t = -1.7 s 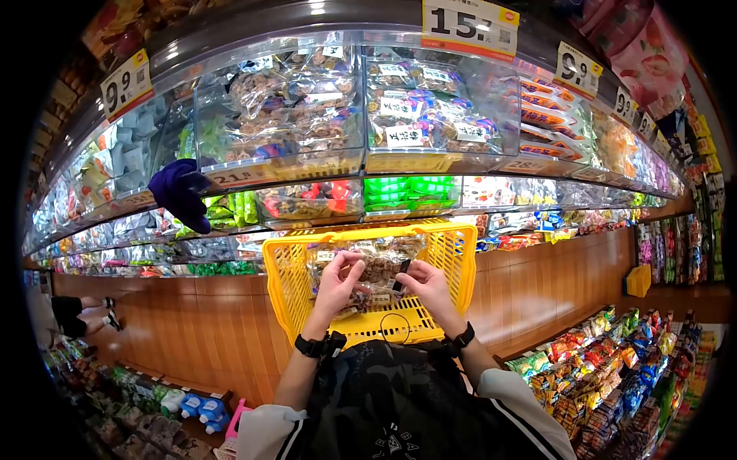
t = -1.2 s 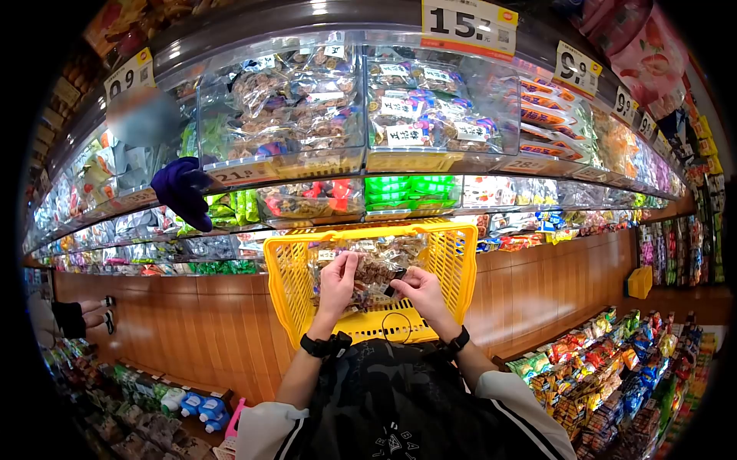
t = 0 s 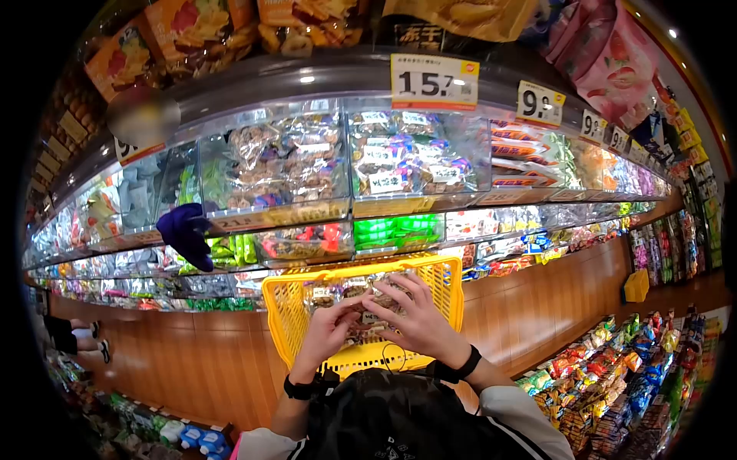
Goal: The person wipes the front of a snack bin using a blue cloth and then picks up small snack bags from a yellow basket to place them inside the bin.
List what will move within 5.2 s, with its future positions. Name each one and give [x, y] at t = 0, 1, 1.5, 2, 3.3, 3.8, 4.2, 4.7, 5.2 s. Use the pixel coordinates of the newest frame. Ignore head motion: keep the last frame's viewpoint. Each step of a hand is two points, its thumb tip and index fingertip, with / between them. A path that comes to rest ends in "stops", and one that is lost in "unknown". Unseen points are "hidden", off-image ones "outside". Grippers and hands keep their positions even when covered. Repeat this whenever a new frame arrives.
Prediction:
clear bag of dried plums: [375, 304] [438, 132] [418, 127] stops
clear bag of dried plums: hidden hidden hidden [369, 319] [376, 306] [375, 303] [376, 298] [375, 284] [394, 135]
left hand: [353, 312]/[366, 293] [342, 311]/[342, 285] [324, 307]/[325, 295] [380, 328]/[384, 317] [388, 307]/[380, 298] [371, 294]/[371, 288] [366, 291]/[372, 279] [372, 304]/[357, 260] [329, 304]/[327, 276]
right hand: [382, 327]/[366, 298] [438, 146]/[434, 111] [438, 137]/[429, 122] [442, 325]/[428, 307] [396, 298]/[394, 293] [388, 290]/[385, 284] [388, 290]/[386, 279] [390, 286]/[394, 256] [403, 120]/[404, 115]

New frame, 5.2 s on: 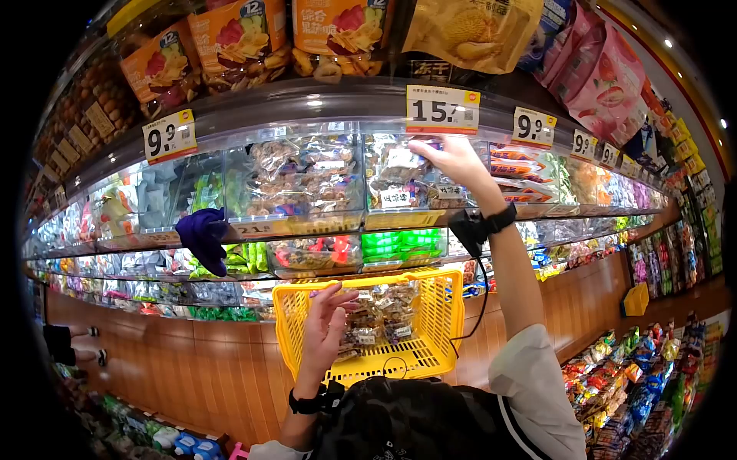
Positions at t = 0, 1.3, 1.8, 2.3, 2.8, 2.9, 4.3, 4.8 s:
clear bag of dried plums: [398, 328] [396, 332] [414, 322] [402, 315] [370, 306] [371, 303] [406, 302] [397, 308]
left hand: [342, 307]/[340, 282] [293, 336]/[282, 323] [298, 337]/[289, 324] [351, 333]/[344, 316] [356, 313]/[355, 314] [359, 312]/[360, 317] [387, 330]/[385, 309] [384, 337]/[378, 334]
right hand: [412, 142]/[412, 137] [403, 327]/[413, 323] [426, 315]/[425, 313] [422, 308]/[416, 307] [389, 316]/[382, 303] [389, 313]/[384, 299] [410, 299]/[410, 294] [405, 320]/[408, 307]

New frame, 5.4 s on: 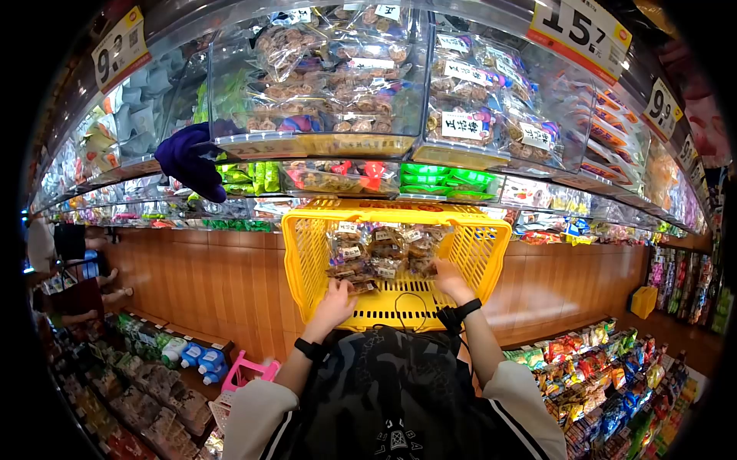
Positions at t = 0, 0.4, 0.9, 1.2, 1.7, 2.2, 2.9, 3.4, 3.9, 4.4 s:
clear bag of dried plums: hidden hidden [434, 243] [425, 246] [426, 256] [419, 247] [407, 254] [406, 260] [416, 249] [538, 118]
left hand: [358, 299]/[352, 288] [352, 292]/[347, 280] [356, 290]/[352, 280] [377, 272]/[371, 258] [409, 275]/[408, 269] [391, 263]/[394, 248] [386, 267]/[390, 254] [385, 270]/[387, 260] [390, 261]/[381, 260] [388, 264]/[388, 264]
right hand: [431, 272]/[429, 264] [433, 227]/[448, 219] [437, 211]/[438, 208] [443, 245]/[443, 239] [443, 244]/[443, 236] [438, 236]/[435, 226] [428, 247]/[421, 234] [426, 251]/[419, 237] [426, 259]/[424, 237] [569, 132]/[570, 84]

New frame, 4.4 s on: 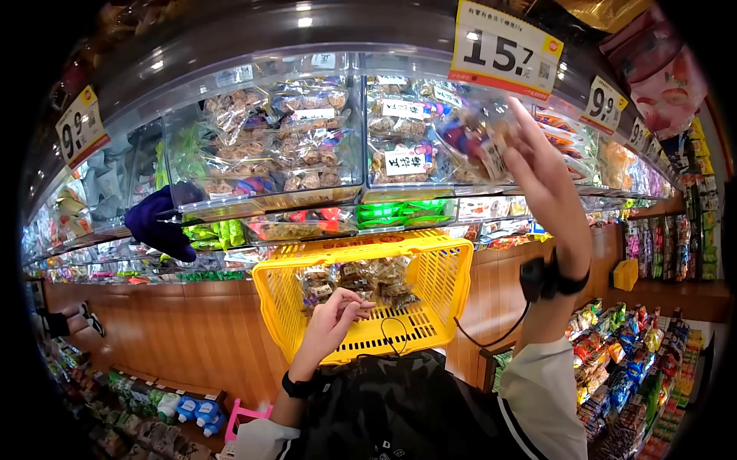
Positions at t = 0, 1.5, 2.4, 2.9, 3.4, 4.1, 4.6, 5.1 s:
clear bag of dried plums: [478, 140] [450, 101] [450, 101] hidden hidden hidden hidden hidden
clear bag of dried plums: [389, 271] [386, 269] [437, 303] [457, 101] stops
clear bag of dried plums: hidden hidden [389, 270] [389, 270] [389, 270] [391, 269] [397, 293] [388, 294]
left hand: [357, 300]/[358, 300] [347, 296]/[353, 297] [371, 298]/[376, 295] [355, 307]/[359, 302] [335, 306]/[337, 302] [350, 314]/[348, 306] [393, 316]/[385, 294] [389, 301]/[374, 292]
right hand: [508, 151]/[505, 103] [377, 256]/[385, 247] [458, 289]/[449, 262] [467, 73]/[458, 64] [421, 329]/[414, 329] [401, 256]/[408, 256] [402, 314]/[407, 294] [406, 277]/[408, 272]

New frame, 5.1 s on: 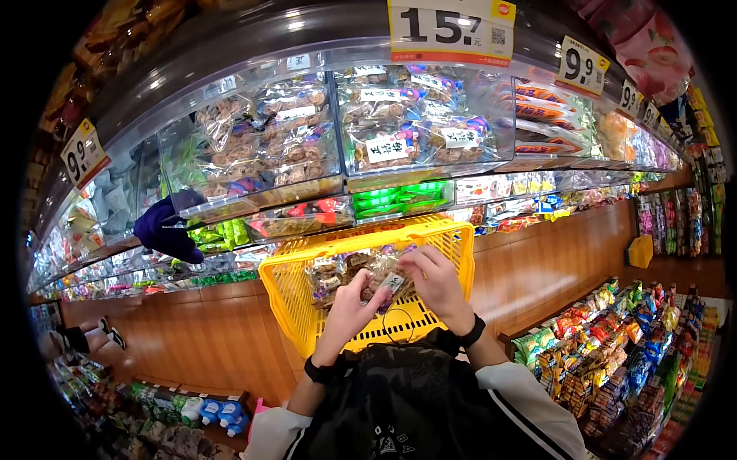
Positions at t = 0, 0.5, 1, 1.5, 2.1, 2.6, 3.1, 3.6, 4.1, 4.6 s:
clear bag of dried plums: [388, 281] [384, 270] [451, 132] [434, 91] [431, 84] [431, 84] [431, 84] [431, 84] [431, 84] hidden
clear bag of dried plums: hidden hidden hidden [357, 269] [357, 269] [360, 267] [364, 282] [375, 283] [383, 273] [441, 93]
left hand: [388, 287]/[374, 279] [381, 280]/[374, 258] [380, 294]/[371, 262] [347, 294]/[340, 272] [334, 295]/[335, 289] [343, 301]/[343, 294] [354, 290]/[344, 272] [381, 288]/[368, 273] [366, 312]/[364, 287] [356, 316]/[355, 298]
right hand: [403, 262]/[404, 257] [396, 267]/[393, 244] [445, 103]/[432, 87] [430, 76]/[417, 60] [366, 261]/[370, 260] [366, 247]/[370, 247] [389, 269]/[378, 264] [385, 296]/[381, 250] [380, 308]/[380, 231] [462, 104]/[450, 67]

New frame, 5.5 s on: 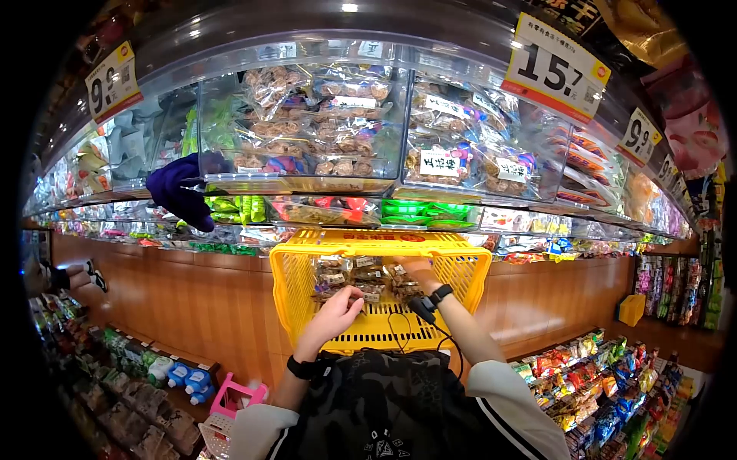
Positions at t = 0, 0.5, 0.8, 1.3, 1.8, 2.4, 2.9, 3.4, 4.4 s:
clear bag of dried plums: [397, 273] [388, 271] [377, 278] [377, 279] [378, 283] [478, 123] [442, 88] stops
clear bag of dried plums: hidden hidden hidden [417, 270] [417, 270] [417, 270] [417, 270] [405, 271] [382, 280]
left hand: [362, 299]/[360, 294] [357, 290]/[358, 285] [360, 280]/[355, 273] [366, 282]/[359, 284] [357, 285]/[353, 285] [339, 278]/[342, 280] [329, 277]/[335, 279] [334, 281]/[338, 279] [367, 283]/[362, 286]
right hand: [391, 255]/[397, 253] [387, 252]/[388, 254] [395, 272]/[398, 273] [400, 272]/[404, 274] [407, 287]/[411, 287] [526, 129]/[526, 125] [503, 196]/[492, 175] [409, 265]/[419, 258] [404, 274]/[397, 269]

